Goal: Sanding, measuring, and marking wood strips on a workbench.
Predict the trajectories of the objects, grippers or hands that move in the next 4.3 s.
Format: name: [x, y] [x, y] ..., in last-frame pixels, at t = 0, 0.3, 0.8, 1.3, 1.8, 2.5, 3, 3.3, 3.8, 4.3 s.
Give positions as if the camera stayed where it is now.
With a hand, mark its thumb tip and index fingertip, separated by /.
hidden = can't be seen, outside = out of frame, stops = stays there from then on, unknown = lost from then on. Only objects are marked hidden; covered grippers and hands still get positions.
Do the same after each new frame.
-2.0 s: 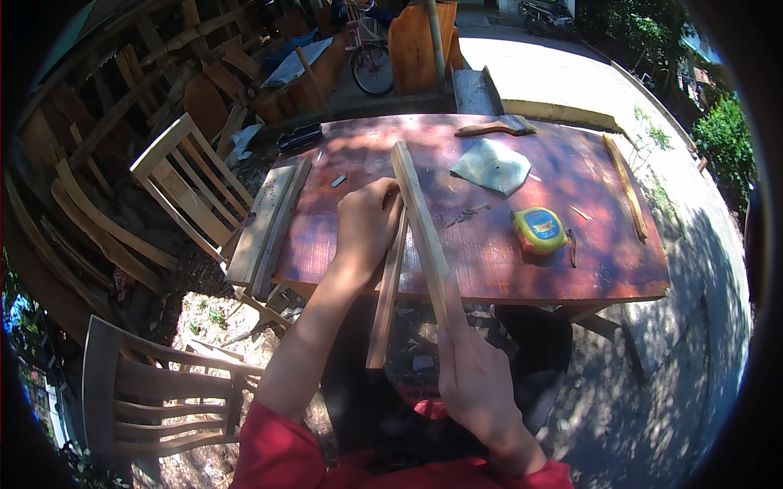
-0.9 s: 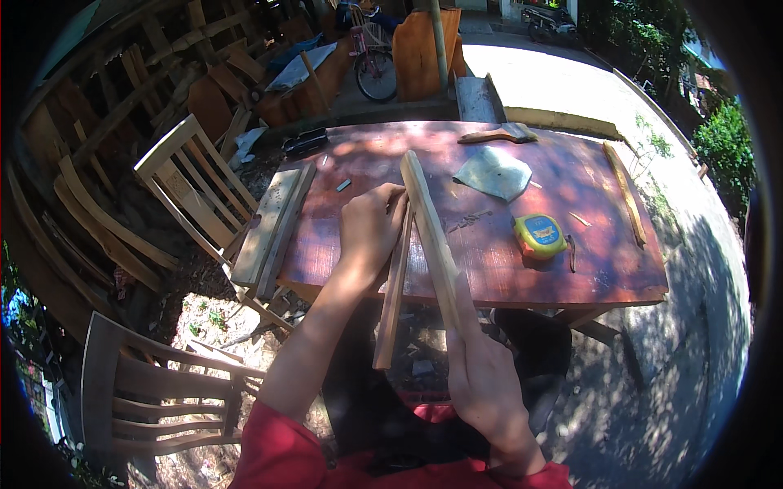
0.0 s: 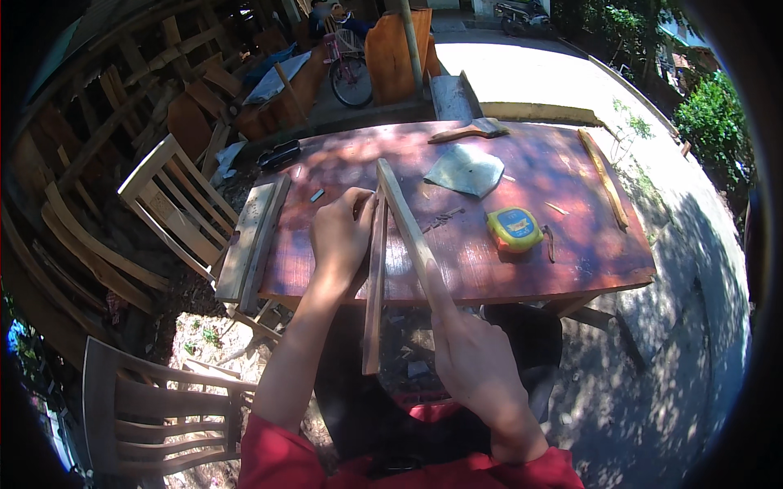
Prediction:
thick pale wooden plank: [415, 242] [416, 242] [420, 242] [417, 242] [410, 232] [446, 232] [434, 205] [435, 199] [432, 205] [435, 206]
left hand: [374, 199]/[371, 194] [367, 193]/[365, 191] [370, 190]/[370, 185] [373, 193]/[372, 185] [379, 193]/[377, 188] [382, 185]/[378, 179] [386, 187]/[386, 184] [389, 187]/[389, 185] [383, 192]/[384, 190] [392, 206]/[391, 201]
right hand: [445, 326]/[444, 267] [446, 328]/[442, 268] [443, 334]/[443, 268] [446, 331]/[441, 270] [439, 335]/[438, 270] [475, 301]/[475, 252] [478, 266]/[477, 232] [478, 265]/[472, 241] [470, 267]/[466, 242] [472, 272]/[467, 244]

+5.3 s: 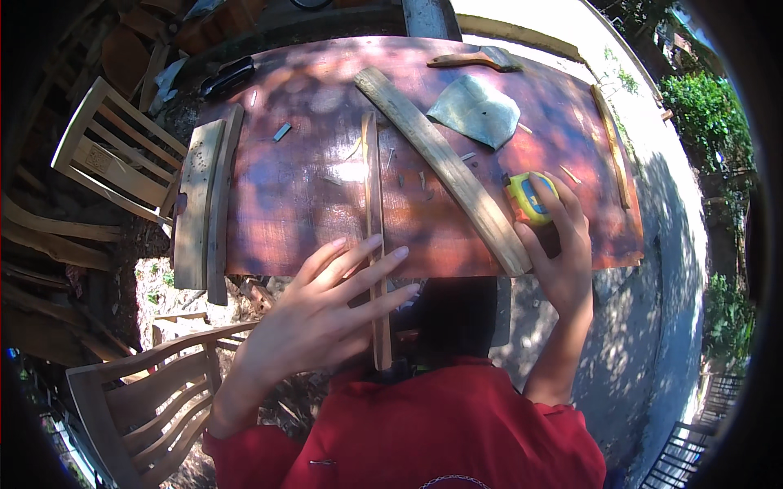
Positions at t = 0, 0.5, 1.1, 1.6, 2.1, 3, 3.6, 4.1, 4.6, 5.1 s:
thin brown wood strip: [376, 235] [382, 215] [407, 228] [414, 228] stops
yellow tape measure: [533, 198] [522, 259] [535, 264] [471, 286] [586, 218] [570, 222] stops
left hand: [368, 322]/[417, 290] [428, 292]/[448, 228] [401, 246]/[400, 207] [413, 293]/[396, 291] [290, 258]/[289, 259] [262, 246]/[262, 260] stops
right hand: [529, 225]/[540, 180] [524, 305]/[526, 238] [539, 291]/[538, 239] [480, 316]/[483, 260] [600, 211]/[599, 193] [583, 213]/[590, 188] [573, 213]/[580, 189] stops

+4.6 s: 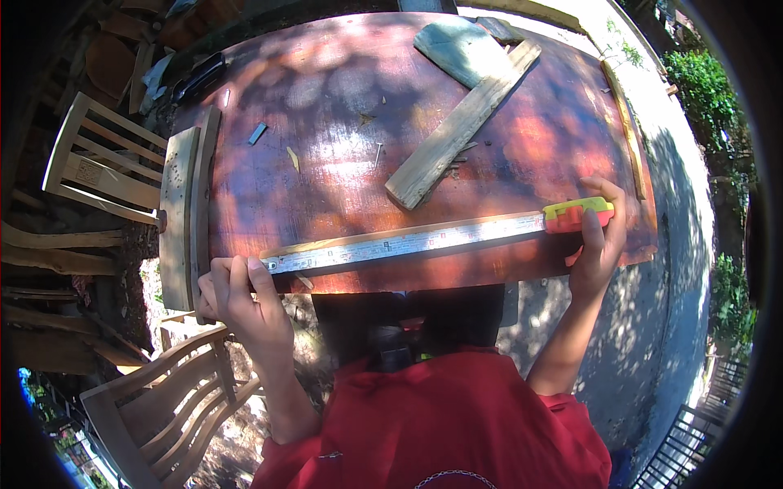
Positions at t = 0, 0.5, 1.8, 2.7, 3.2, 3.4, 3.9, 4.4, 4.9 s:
left hand: [258, 260]/[258, 269] [253, 259]/[255, 273] [263, 237]/[269, 240] [278, 238]/[273, 243] [276, 235]/[271, 243] stops
right hand: [589, 207]/[591, 181] [588, 204]/[592, 180] [587, 203]/[588, 184] [566, 210]/[585, 196] [557, 209]/[585, 203] [553, 210]/[583, 203] [562, 213]/[585, 206] [552, 216]/[583, 205] [552, 212]/[585, 203]

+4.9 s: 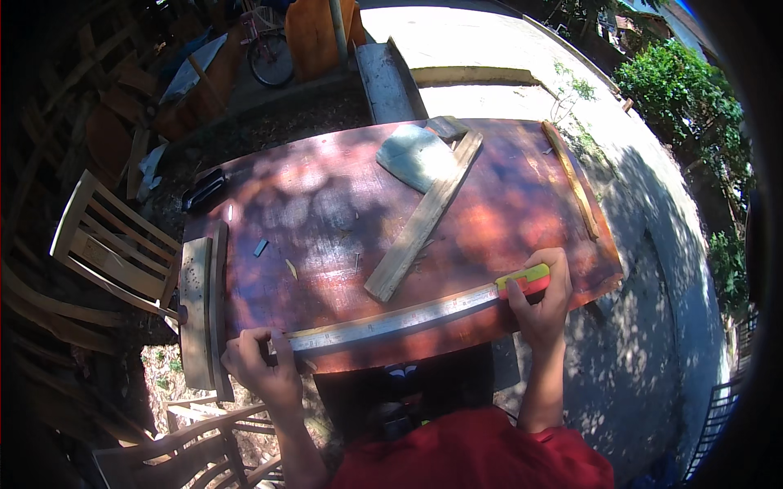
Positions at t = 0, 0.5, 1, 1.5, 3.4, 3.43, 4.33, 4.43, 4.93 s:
left hand: [279, 330]/[275, 338] [281, 331]/[277, 338] [286, 331]/[280, 337] [282, 329]/[279, 337] [324, 344]/[286, 330] [324, 344]/[287, 330] [318, 349]/[287, 332] [316, 349]/[286, 332] [313, 354]/[286, 335]
right hand: [508, 281]/[537, 265] [522, 277]/[538, 266] [514, 278]/[537, 265] [512, 279]/[535, 267] [520, 269]/[538, 262] stops

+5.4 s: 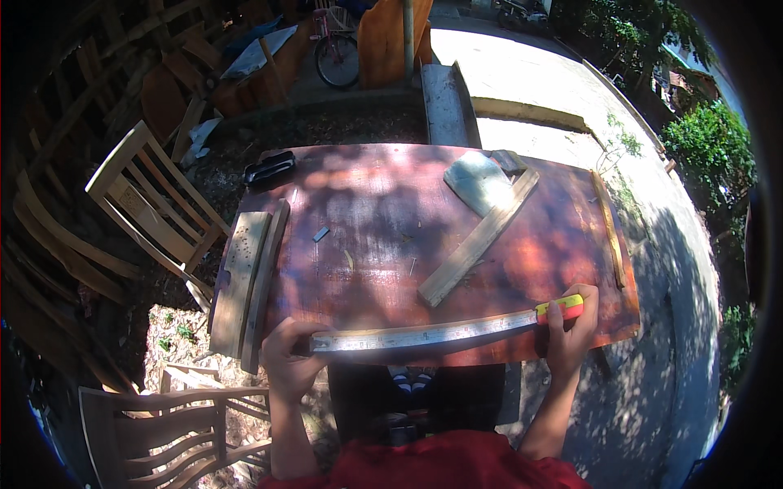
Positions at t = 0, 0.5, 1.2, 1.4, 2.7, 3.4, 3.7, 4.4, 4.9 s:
thin brown wood strip: [422, 326] [423, 324] [429, 322] [429, 322] [435, 314] stops
yellow tape measure: [561, 310] [562, 311] [555, 309] [554, 309] [561, 307] [496, 360] [487, 371] [480, 372] [492, 370]
left hand: [340, 347]/[327, 329] [341, 350]/[329, 332] [344, 353]/[334, 332] [344, 352]/[334, 333] [349, 339]/[338, 314] [440, 383]/[431, 376] [454, 394]/[449, 379] [446, 392]/[442, 381] [451, 391]/[448, 378]

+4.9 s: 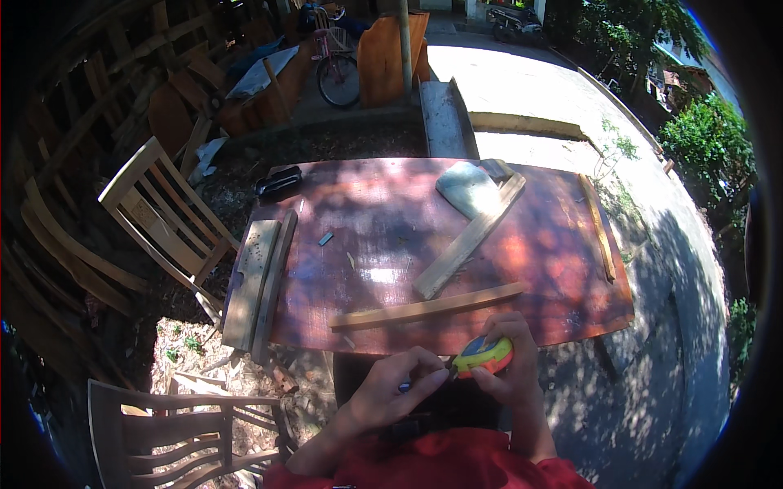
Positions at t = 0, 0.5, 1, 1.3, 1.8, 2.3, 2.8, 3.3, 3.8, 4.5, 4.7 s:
thick pale wooden plank: [472, 235] [472, 235] [472, 235] [472, 235] [472, 235] [472, 235] [472, 235] [469, 236] [479, 222] [467, 212] [467, 212]
yellow tape measure: [483, 356] [494, 344] [487, 347] [488, 344] [492, 341] [504, 330] [559, 243] [561, 233] stops
left hand: [447, 379]/[444, 368] [450, 373]/[445, 362] [447, 371]/[443, 361] [445, 362]/[446, 357] [451, 367]/[453, 352] [431, 345]/[425, 337] [360, 313]/[348, 301] [381, 328]/[360, 302] [386, 328]/[364, 302] [377, 328]/[360, 310] [374, 326]/[358, 309]
right hand: [464, 370]/[493, 334] [476, 357]/[503, 324] [473, 359]/[496, 324] [473, 355]/[495, 322] [480, 349]/[503, 320] [485, 337]/[514, 309] [549, 253]/[571, 232] [439, 302]/[440, 269] [429, 261]/[431, 238] [497, 302]/[499, 275] [503, 303]/[503, 281]

